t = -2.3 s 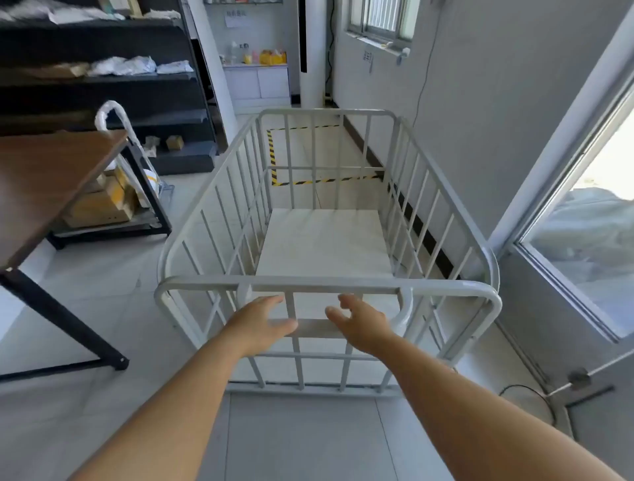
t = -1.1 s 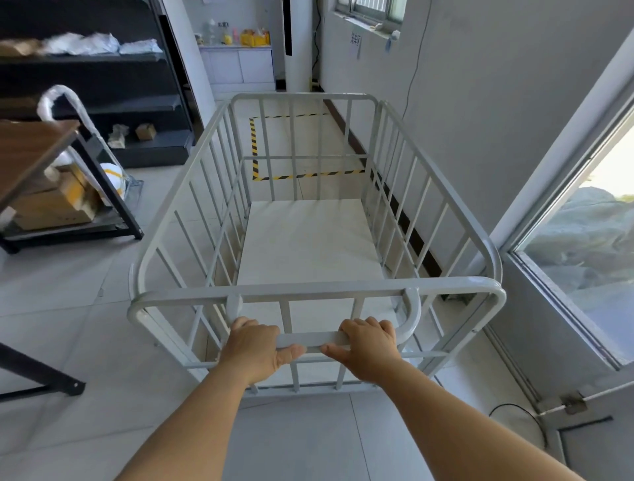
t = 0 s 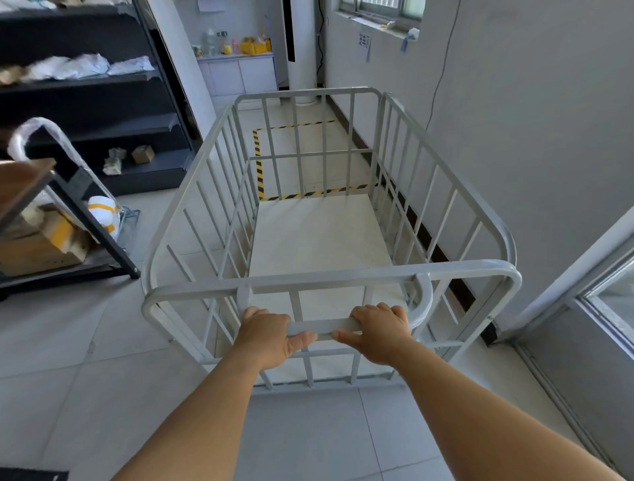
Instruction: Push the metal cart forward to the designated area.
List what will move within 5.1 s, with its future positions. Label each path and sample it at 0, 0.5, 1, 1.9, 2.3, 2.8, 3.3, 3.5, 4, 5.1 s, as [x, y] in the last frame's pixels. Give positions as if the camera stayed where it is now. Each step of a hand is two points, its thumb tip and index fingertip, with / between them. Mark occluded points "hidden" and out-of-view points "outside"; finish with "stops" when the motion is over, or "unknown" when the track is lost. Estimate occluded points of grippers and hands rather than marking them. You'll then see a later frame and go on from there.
white metal cage cart: [321, 241] [315, 181] [309, 147] [301, 109] [304, 98] [299, 83] [301, 74] [303, 70] [299, 64] [296, 58]
left hand: [319, 334]/[288, 338] [303, 246]/[282, 261] [299, 192]/[282, 211] [291, 148]/[278, 158] [292, 135]/[280, 143] [295, 113]/[284, 123] [295, 102]/[286, 109] [296, 97]/[286, 105] [294, 89]/[285, 95] [289, 80]/[282, 86]
right hand: [332, 327]/[352, 326] [317, 252]/[333, 255] [310, 203]/[325, 208] [300, 147]/[311, 153] [301, 132]/[310, 138] [302, 113]/[310, 120] [302, 99]/[309, 106] [303, 95]/[309, 101] [300, 86]/[307, 92] [296, 78]/[301, 84]

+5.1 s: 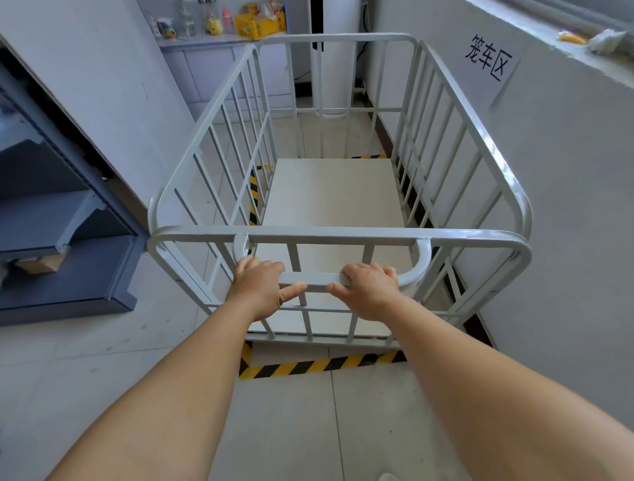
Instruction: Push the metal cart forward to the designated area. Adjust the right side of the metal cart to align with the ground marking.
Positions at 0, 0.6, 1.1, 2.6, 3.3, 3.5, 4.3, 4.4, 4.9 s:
white metal cage cart: [334, 196] [337, 205] [395, 197] [448, 175] [411, 182] [411, 180] [403, 184] stops
left hand: [304, 278]/[282, 279] [365, 286]/[354, 251] [492, 266]/[477, 224] [525, 250]/[506, 252] [487, 240]/[465, 250] [479, 241]/[464, 252] [480, 239]/[452, 248] stops
right hand: [328, 278]/[343, 286] [369, 272]/[374, 253] [502, 247]/[497, 227] [502, 207]/[515, 204] [474, 211]/[475, 211] [457, 205]/[451, 172] [444, 209]/[463, 219] stops

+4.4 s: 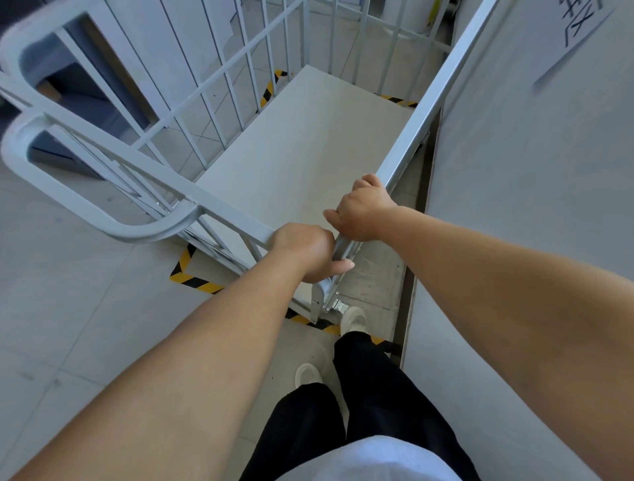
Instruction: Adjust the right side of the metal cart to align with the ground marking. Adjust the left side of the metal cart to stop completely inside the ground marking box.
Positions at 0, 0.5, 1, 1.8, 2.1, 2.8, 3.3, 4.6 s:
white metal cage cart: [281, 153] [283, 148] [291, 136] [285, 137] [283, 142] [280, 152] [194, 170] [50, 56]
left hand: [350, 258]/[313, 254] [350, 259]/[314, 254] [351, 257]/[318, 258] [352, 256]/[318, 259] [351, 257]/[316, 258] [336, 236]/[300, 245] [158, 206]/[164, 180] outside
right hand: [327, 204]/[352, 226] [327, 205]/[350, 223] [331, 207]/[348, 224] [329, 204]/[350, 223] [328, 204]/[348, 224] [315, 209]/[318, 217] [158, 180]/[187, 185] outside/[2, 55]

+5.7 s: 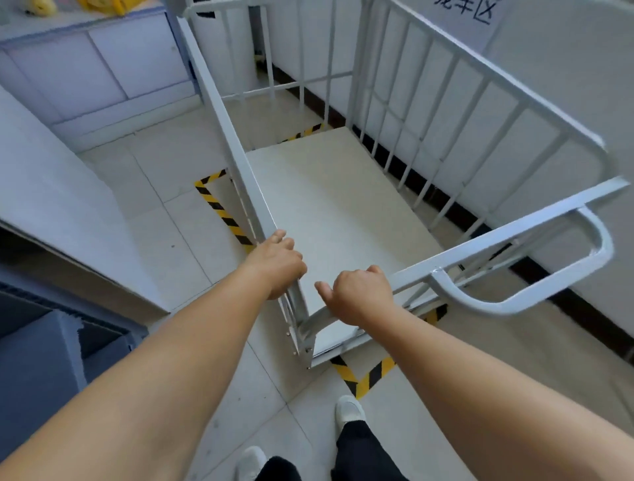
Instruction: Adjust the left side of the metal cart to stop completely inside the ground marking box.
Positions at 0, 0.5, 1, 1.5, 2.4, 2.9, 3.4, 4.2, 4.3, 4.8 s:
white metal cage cart: [342, 203] [346, 198] [383, 205] [416, 203] [434, 215] [482, 223] [501, 242] [464, 246] [452, 243] [446, 237]
left hand: [286, 271]/[299, 268] [288, 266]/[298, 268] [339, 270]/[347, 271] [392, 275]/[398, 278] [442, 312]/[445, 295] [479, 319]/[462, 308] [495, 322]/[481, 322] [468, 318]/[458, 306] [457, 307]/[444, 300] [432, 292]/[414, 291]
right hand: [320, 275]/[348, 297] [336, 273]/[356, 295] [392, 275]/[416, 294] [447, 278]/[476, 298] [461, 278]/[486, 301] [468, 295]/[456, 288] [493, 306]/[486, 307] [464, 293]/[485, 305] [449, 285]/[459, 292] [422, 278]/[429, 280]

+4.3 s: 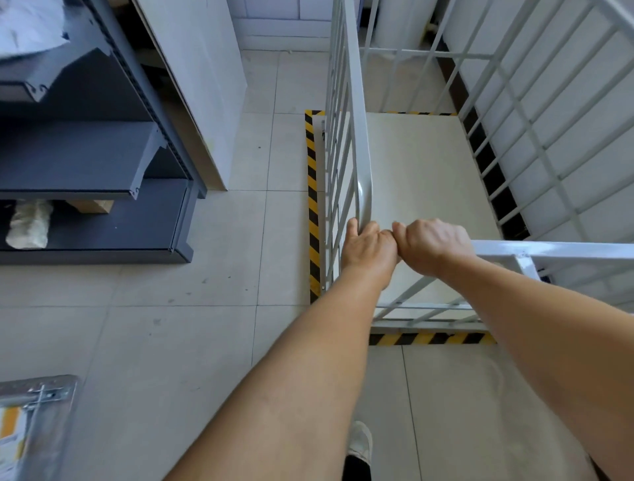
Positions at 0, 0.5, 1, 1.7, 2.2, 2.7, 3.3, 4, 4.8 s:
white metal cage cart: [426, 183] [428, 181] [440, 199] [431, 197] [416, 187] [430, 208] [438, 211] [439, 189] [413, 172]
left hand: [394, 245]/[391, 238] [384, 225]/[372, 219] [407, 251]/[405, 239] unknown
right hand: [397, 217]/[410, 241] [378, 199]/[391, 217] [419, 234]/[433, 251] [439, 242]/[462, 268] [425, 231]/[446, 255] [451, 262]/[471, 285] [451, 263]/[472, 285] [437, 250]/[441, 271] [401, 243]/[417, 257]

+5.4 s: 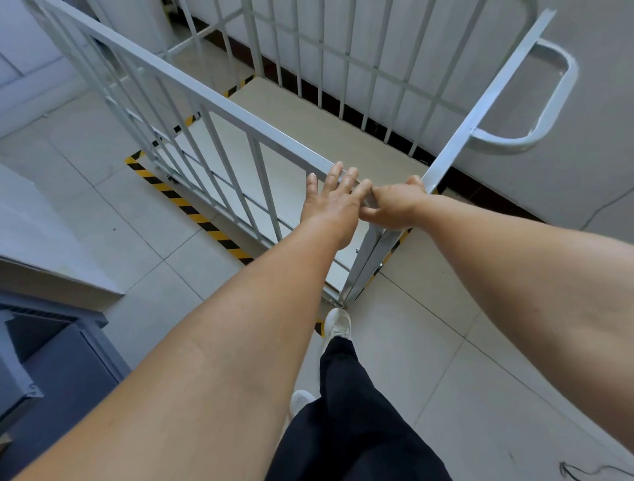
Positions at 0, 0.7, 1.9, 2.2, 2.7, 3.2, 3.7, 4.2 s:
white metal cage cart: [302, 149] [311, 142] [302, 138] [304, 136] [312, 139] [315, 129] [287, 117] [222, 102]
left hand: [336, 217]/[365, 173] [345, 202]/[363, 176] [346, 203]/[361, 176] [348, 204]/[363, 177] [345, 203]/[362, 180] [346, 204]/[360, 178] [294, 167]/[303, 112] [180, 116]/[170, 57]
right hand: [355, 201]/[375, 207] [356, 198]/[373, 200] [356, 199]/[370, 206] [356, 199]/[372, 205] [361, 205]/[372, 208] [361, 209]/[371, 212] [308, 172]/[327, 150] [202, 115]/[231, 89]

